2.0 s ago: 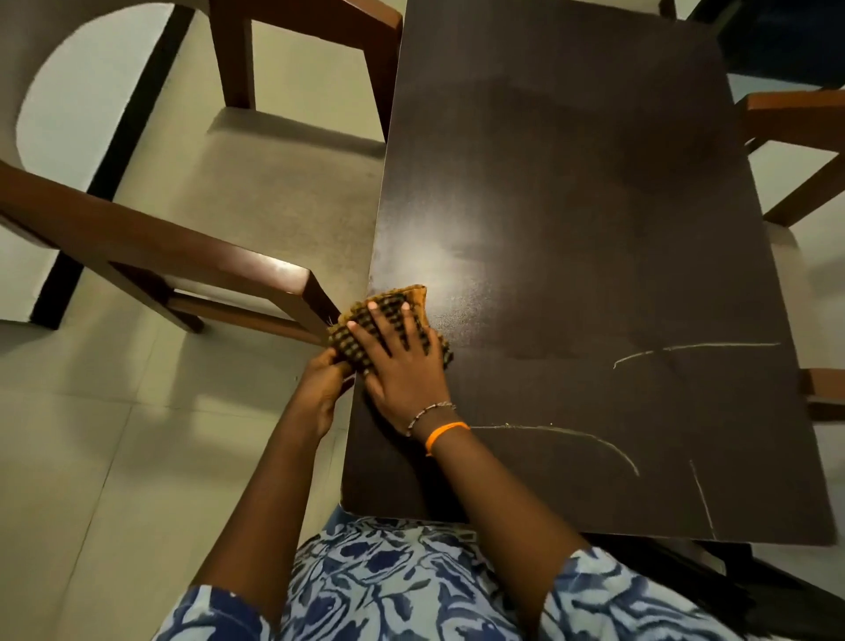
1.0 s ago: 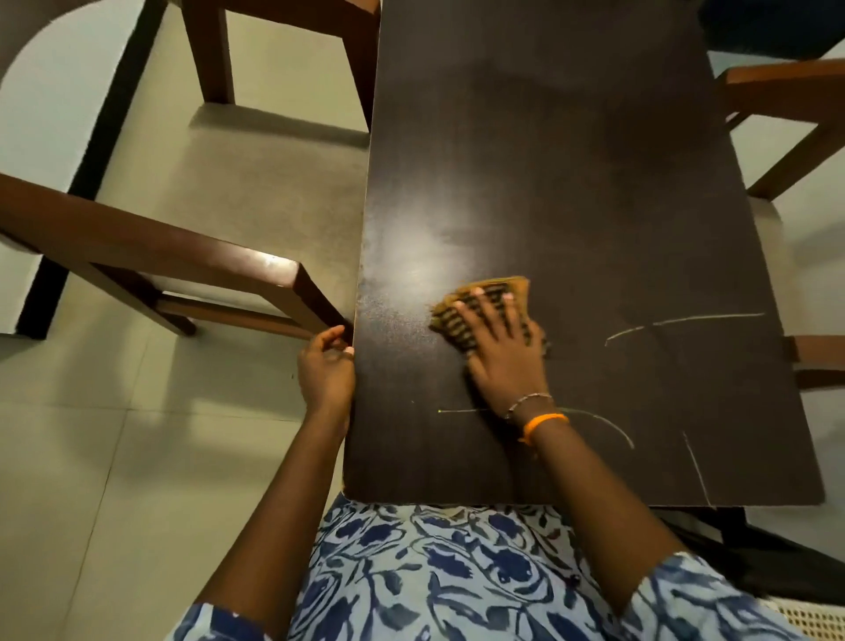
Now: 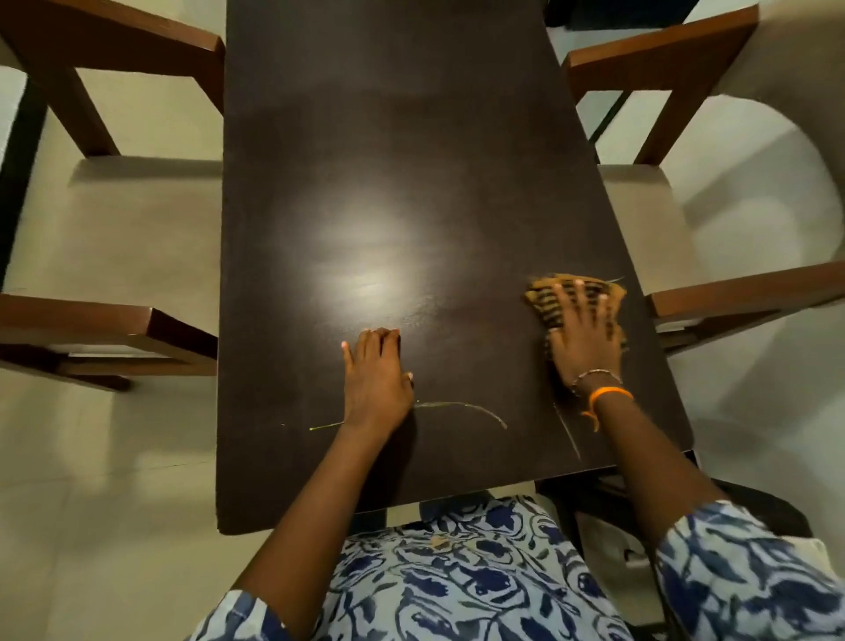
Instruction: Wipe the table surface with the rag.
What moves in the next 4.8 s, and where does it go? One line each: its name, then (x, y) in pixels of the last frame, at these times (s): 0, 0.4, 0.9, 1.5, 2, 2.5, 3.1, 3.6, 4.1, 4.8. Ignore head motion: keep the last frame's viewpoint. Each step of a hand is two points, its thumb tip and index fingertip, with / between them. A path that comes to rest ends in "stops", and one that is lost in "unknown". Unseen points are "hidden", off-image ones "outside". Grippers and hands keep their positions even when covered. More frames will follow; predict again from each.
yellow and black checked rag: (577, 311) (488, 301) (615, 271) (529, 264) (506, 252) (603, 224) (565, 260) (461, 309) (606, 301) (562, 291)
left hand: (408, 365)/(393, 320) (397, 361)/(384, 315) (475, 357)/(440, 297) (481, 345)/(451, 279) (470, 344)/(447, 280) (473, 344)/(442, 280) (475, 343)/(437, 283) (438, 368)/(409, 309) (439, 378)/(414, 319) (301, 382)/(269, 343)
right hand: (557, 333)/(561, 286) (452, 315)/(459, 275) (595, 285)/(602, 248) (511, 295)/(502, 255) (479, 275)/(477, 230) (579, 239)/(585, 201) (544, 284)/(542, 242) (440, 343)/(429, 296) (570, 320)/(588, 276) (528, 311)/(550, 268)

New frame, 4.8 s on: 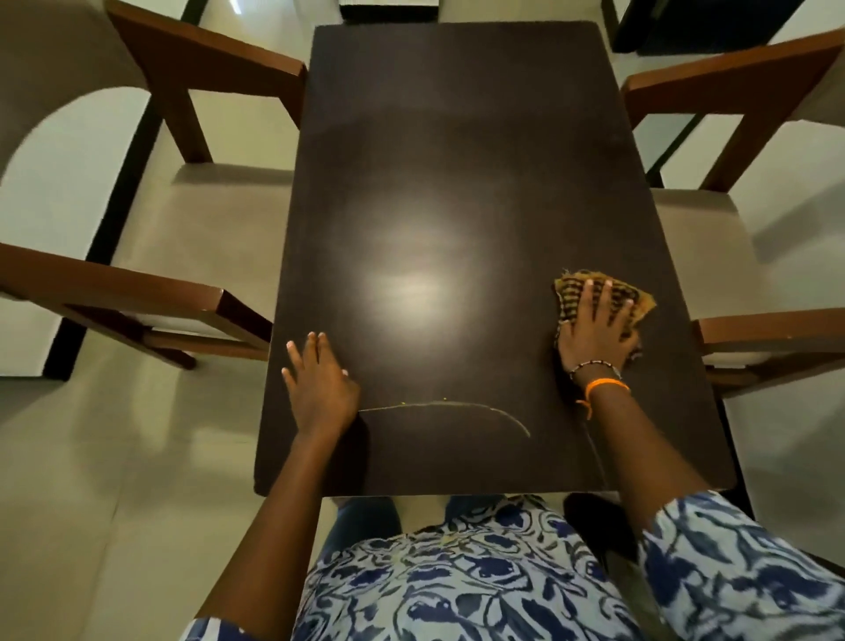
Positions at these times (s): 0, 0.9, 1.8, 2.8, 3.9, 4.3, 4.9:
yellow and black checked rag: (602, 308) (513, 288) (510, 319) (418, 350) (309, 426) (534, 409) (556, 448)
left hand: (341, 366)/(317, 327) (264, 361)/(277, 346) (268, 401)/(271, 361) (257, 444)/(265, 395) (268, 469)/(233, 411) (319, 486)/(283, 398) (383, 487)/(382, 404)
right hand: (565, 326)/(591, 285) (479, 298)/(502, 263) (481, 335)/(500, 296) (392, 370)/(399, 324) (289, 473)/(276, 424) (501, 429)/(520, 381) (535, 483)/(539, 431)

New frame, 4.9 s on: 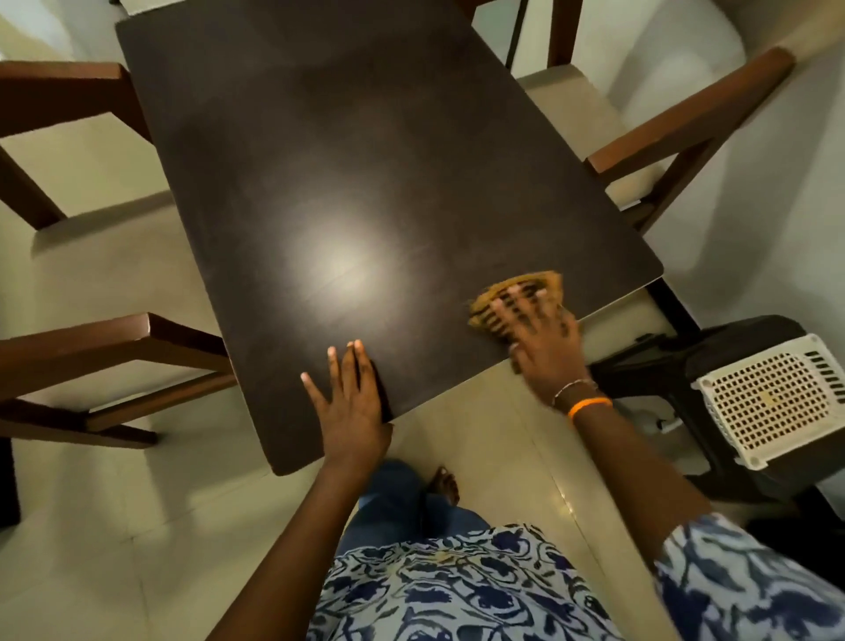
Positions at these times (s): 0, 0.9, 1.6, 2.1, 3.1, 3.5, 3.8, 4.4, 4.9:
yellow and black checked rag: (519, 309) (547, 285) (500, 256) (485, 238) (540, 141) (617, 239) (561, 171) (582, 225) (342, 364)
left hand: (390, 413)/(354, 340) (423, 401)/(389, 298) (416, 350)/(390, 268) (415, 337)/(399, 265) (493, 320)/(454, 250) (490, 320)/(454, 250) (494, 322)/(458, 251) (467, 377)/(405, 315) (334, 475)/(265, 441)
right hand: (515, 347)/(499, 304) (538, 316)/(530, 277) (494, 295)/(479, 255) (463, 273)/(452, 232) (528, 169)/(515, 134) (609, 268)/(594, 234) (547, 196)/(538, 158) (553, 251)/(556, 208) (351, 404)/(313, 373)

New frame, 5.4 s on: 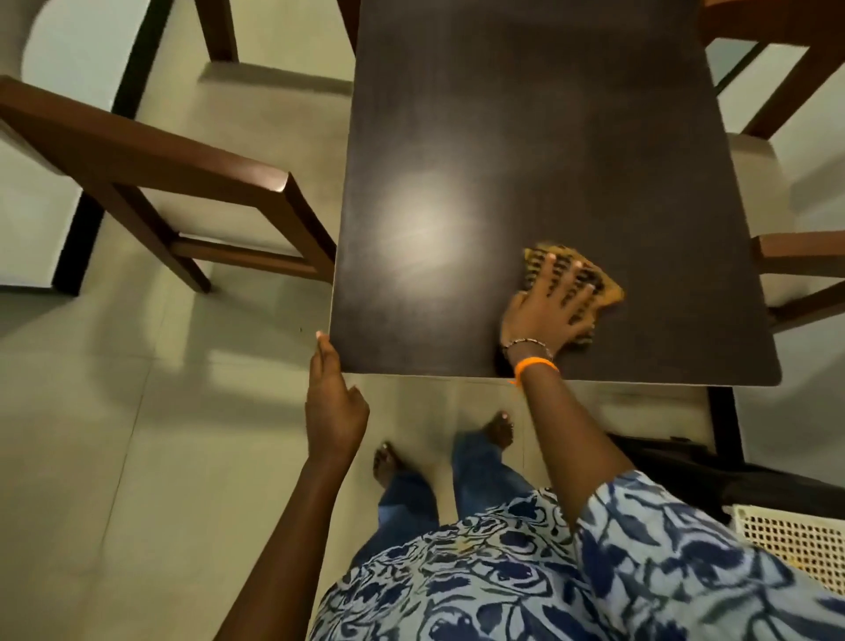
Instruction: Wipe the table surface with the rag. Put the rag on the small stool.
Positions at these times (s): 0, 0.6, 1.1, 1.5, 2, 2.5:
yellow and black checked rag: (569, 288) (419, 332) (644, 349) (764, 358) outside (820, 562)
left hand: (345, 388)/(319, 330) (363, 409)/(352, 344) (502, 415)/(512, 351) (682, 459)/(677, 396) outside/(830, 515) (800, 557)/(792, 543)
right hand: (519, 298)/(550, 258) (407, 375)/(388, 330) (623, 378)/(624, 330) (743, 382)/(748, 338) outside (825, 564)/(812, 559)

